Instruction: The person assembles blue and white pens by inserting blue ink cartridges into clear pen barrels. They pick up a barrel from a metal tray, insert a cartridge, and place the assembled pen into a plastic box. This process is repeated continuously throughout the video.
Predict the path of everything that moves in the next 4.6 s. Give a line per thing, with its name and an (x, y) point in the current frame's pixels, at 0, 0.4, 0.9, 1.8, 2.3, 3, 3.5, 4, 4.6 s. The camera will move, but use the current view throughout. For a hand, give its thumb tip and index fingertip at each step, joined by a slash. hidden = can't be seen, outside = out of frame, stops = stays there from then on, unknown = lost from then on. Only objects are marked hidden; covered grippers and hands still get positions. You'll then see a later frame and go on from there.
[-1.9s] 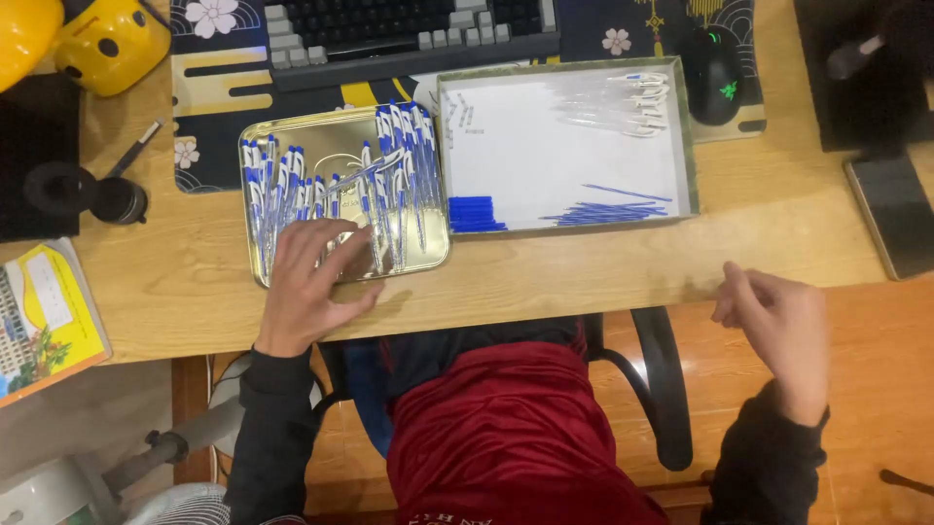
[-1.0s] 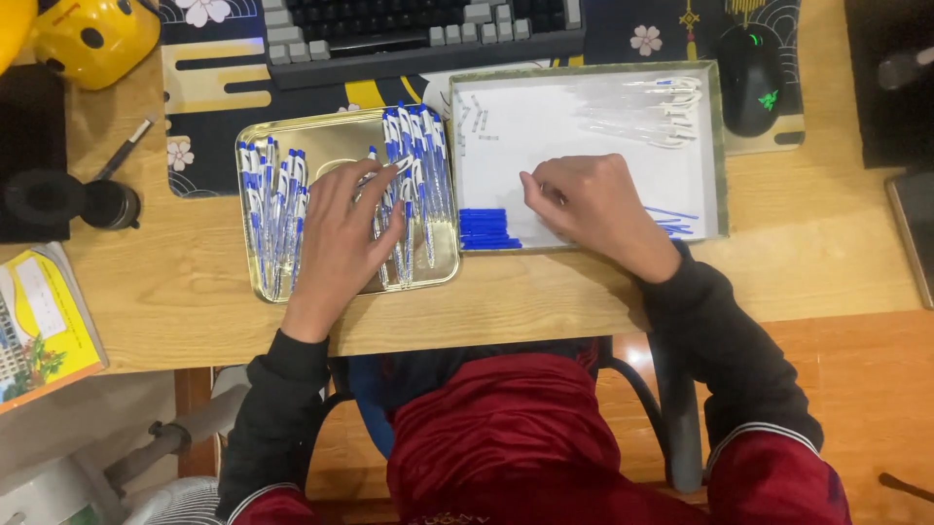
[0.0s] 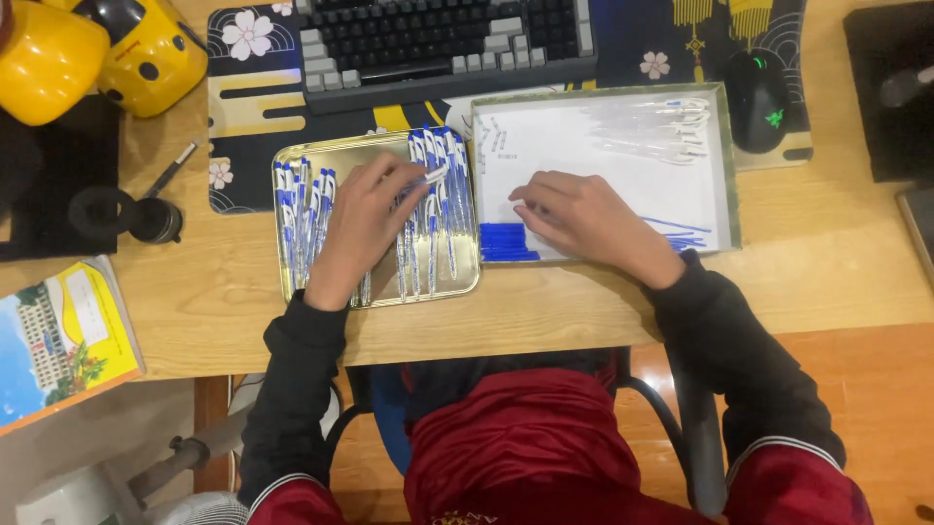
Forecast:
clear pen barrel with white clip: (423, 179) (489, 190) (500, 204) (487, 189) (495, 197) (468, 166) stops
thin blue ink cartridge: hidden hidden hidden (550, 193) (545, 195) (561, 162) (514, 127) (585, 149) (637, 240)
left hand: (429, 189)/(430, 174) (472, 189)/(495, 186) (496, 212)/(496, 211) (462, 186)/(482, 181) (475, 193)/(497, 192) (449, 173)/(467, 166) (453, 174)/(464, 164) (449, 177)/(465, 162) (442, 171)/(458, 158)
right hand: (516, 212)/(514, 207) (518, 215)/(502, 187) (520, 214)/(501, 196) (532, 194)/(516, 192) (517, 202)/(505, 193) (546, 167)/(543, 158) (504, 133)/(504, 124) (581, 146)/(575, 141) (643, 238)/(634, 229)

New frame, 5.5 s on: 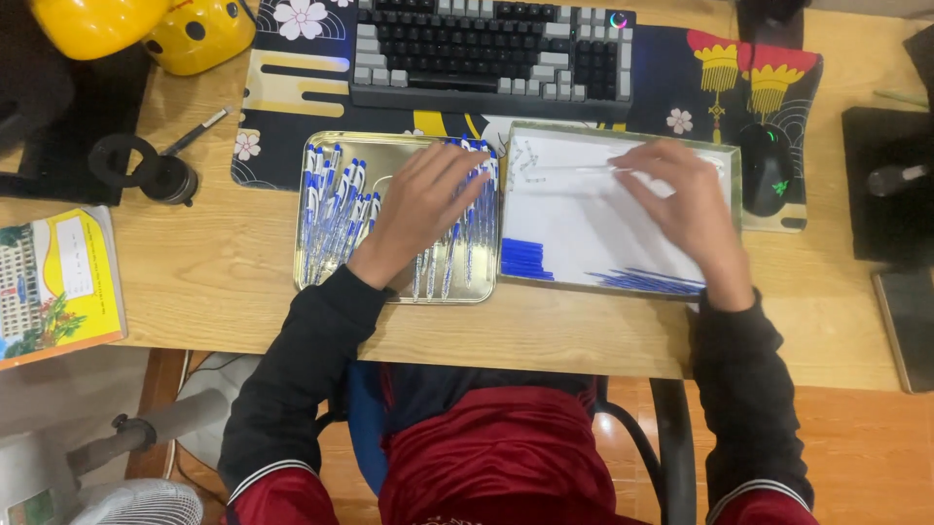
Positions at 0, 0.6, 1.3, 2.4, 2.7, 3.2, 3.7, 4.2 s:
clear pen barrel with white clip: (576, 169) (681, 157) (675, 157) hidden hidden hidden hidden hidden
clear pen barrel with white clip: hidden hidden (435, 184) (476, 160) (480, 163) (496, 172) (500, 179) (502, 182)
blue pen plunger: hidden hidden hidden (499, 138) (506, 145) (520, 156) (526, 163) (527, 165)
left hand: (488, 183)/(493, 162) (451, 164)/(455, 157) (460, 187)/(441, 182) (479, 169)/(498, 137) (483, 176)/(506, 138) (483, 186)/(512, 151) (486, 194)/(513, 164) (491, 197)/(516, 167)
right hand: (619, 178)/(612, 168) (701, 164)/(709, 155) (688, 148)/(685, 145) (549, 189)/(539, 178) (543, 197)/(531, 183) (517, 228)/(499, 218) (501, 238)/(487, 232) (494, 245)/(483, 240)

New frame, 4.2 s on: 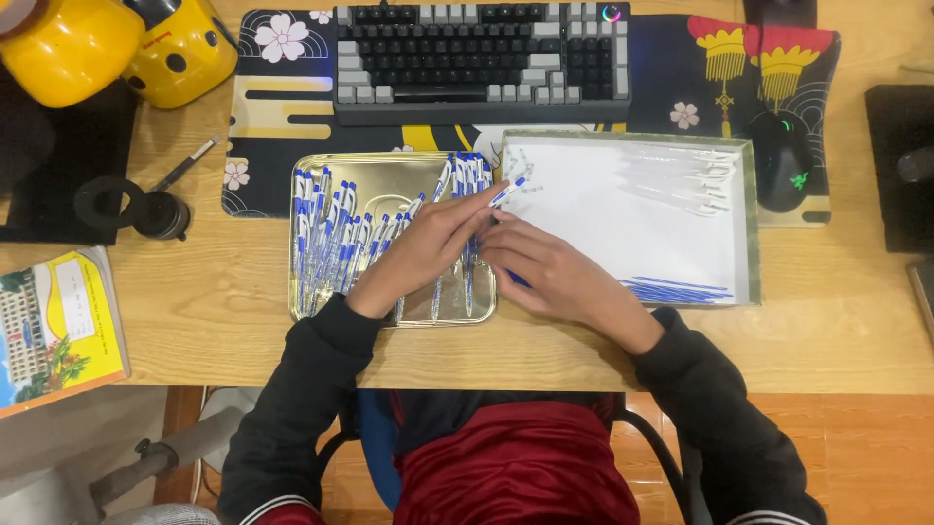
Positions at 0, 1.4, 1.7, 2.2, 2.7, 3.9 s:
clear pen barrel with white clip: (493, 201) (494, 209) (489, 211) (475, 202) (474, 210) (505, 227)
blue pen plunger: (518, 182) (530, 204) (531, 202) (536, 246) (521, 274) hidden
left hand: (483, 218)/(507, 184) (476, 217)/(509, 199) (477, 215)/(508, 199) (463, 209)/(492, 199) (466, 214)/(495, 203) (492, 230)/(513, 222)
right hand: (489, 268)/(478, 262) (550, 211)/(539, 204) (562, 204)/(545, 204) (557, 252)/(545, 243) (526, 285)/(527, 275) (524, 243)/(513, 226)

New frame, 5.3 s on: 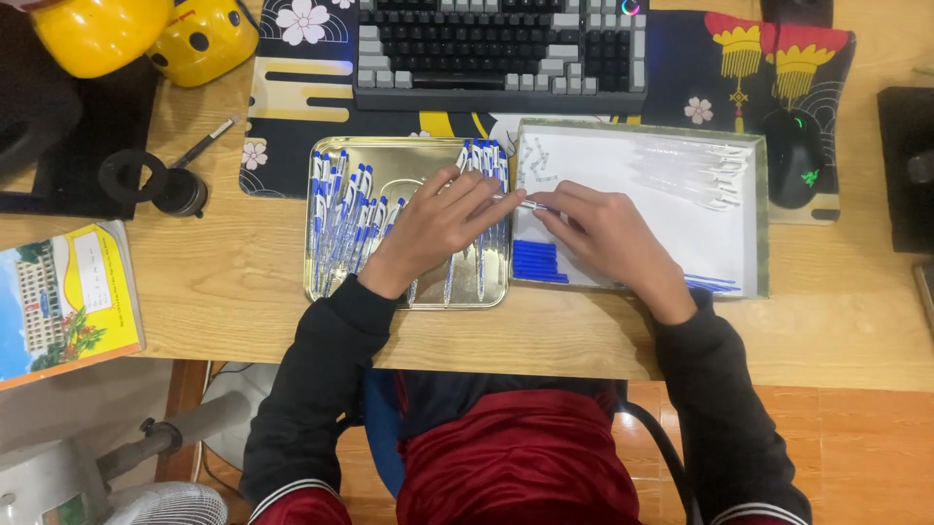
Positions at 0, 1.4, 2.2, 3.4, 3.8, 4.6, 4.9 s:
clear pen barrel with white clip: (520, 203) (503, 179) (499, 180) (504, 199) (528, 201) (703, 152) hidden
thin blue ink cartridge: (544, 209) (587, 172) (604, 177) hidden hidden hidden hidden
left hand: (492, 197)/(525, 194) (470, 177)/(505, 169) (462, 178)/(504, 169) (483, 196)/(518, 168) (507, 212)/(527, 172) (499, 194)/(508, 158) (488, 188)/(509, 162)
right hand: (538, 213)/(528, 200) (579, 176)/(571, 163) (595, 185)/(588, 170) (529, 202)/(522, 196) (554, 210)/(548, 201) (718, 169)/(726, 151) (597, 224)/(593, 217)

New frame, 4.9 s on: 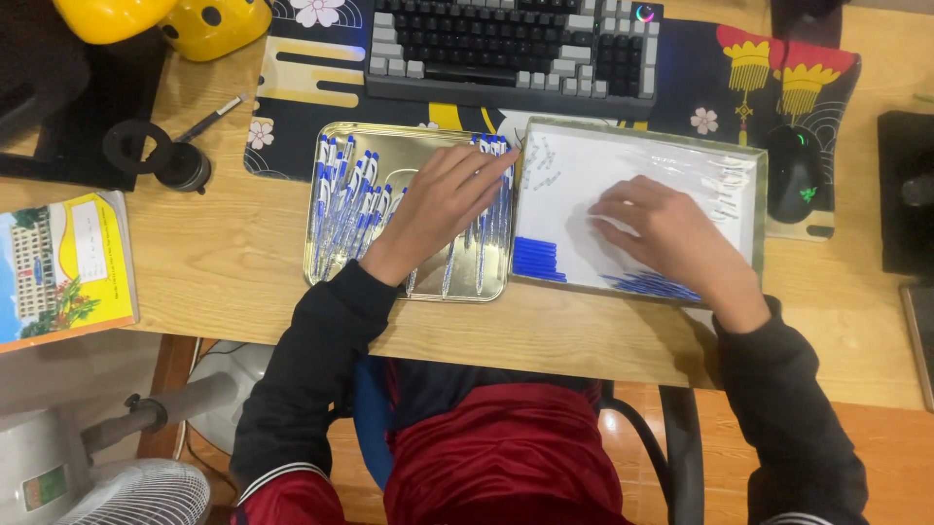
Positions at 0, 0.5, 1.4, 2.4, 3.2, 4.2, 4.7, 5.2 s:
clear pen barrel with white clip: hidden hidden (438, 181) (526, 187) (520, 183) stops
blue pen plunger: hidden hidden hidden (558, 161) (550, 157) (548, 153) (556, 166) (567, 184)
left hand: (494, 183)/(517, 158) (482, 181)/(508, 165) (467, 181)/(440, 171) (512, 206)/(533, 181) (506, 199)/(525, 175) (508, 197)/(527, 173) (502, 193)/(527, 176) (498, 185)/(523, 183)
right hand: (599, 226)/(595, 219) (547, 204)/(543, 178) (549, 221)/(547, 206) (518, 258)/(527, 251) (502, 259)/(519, 248) (503, 242)/(525, 249) (531, 220)/(526, 212) (594, 193)/(583, 181)

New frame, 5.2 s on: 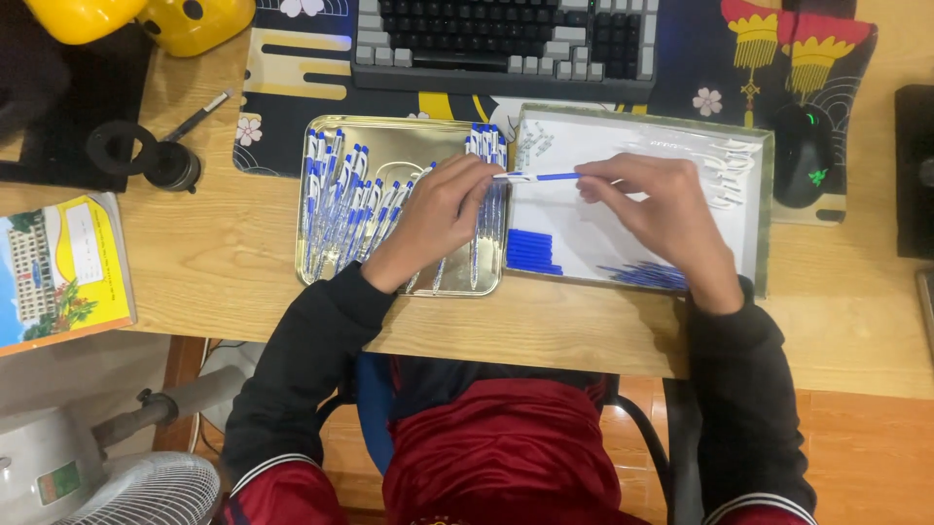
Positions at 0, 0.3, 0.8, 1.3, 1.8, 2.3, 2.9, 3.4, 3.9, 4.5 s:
clear pen barrel with white clip: (504, 176) (489, 159) (495, 167) (496, 171) (502, 176) (502, 175) (518, 203) (537, 203) (536, 202) (536, 190)
blue pen plunger: (558, 176) (657, 160) (684, 170) (669, 266) (547, 255) (538, 254) hidden hidden hidden hidden
left hand: (487, 179)/(513, 176) (471, 166)/(486, 157) (478, 175)/(498, 165) (482, 178)/(499, 169) (484, 177)/(508, 176) (483, 176)/(509, 175) (507, 204)/(534, 195) (524, 204)/(541, 203) (516, 203)/(533, 203) (502, 195)/(529, 189)
right hand: (586, 185)/(573, 173) (679, 167)/(681, 151) (705, 179)/(705, 173) (690, 272)/(671, 265) (565, 262)/(559, 252) (556, 264)/(554, 259) (560, 231)/(560, 209) (547, 225)/(537, 193) (554, 225)/(541, 200) (586, 204)/(557, 196)

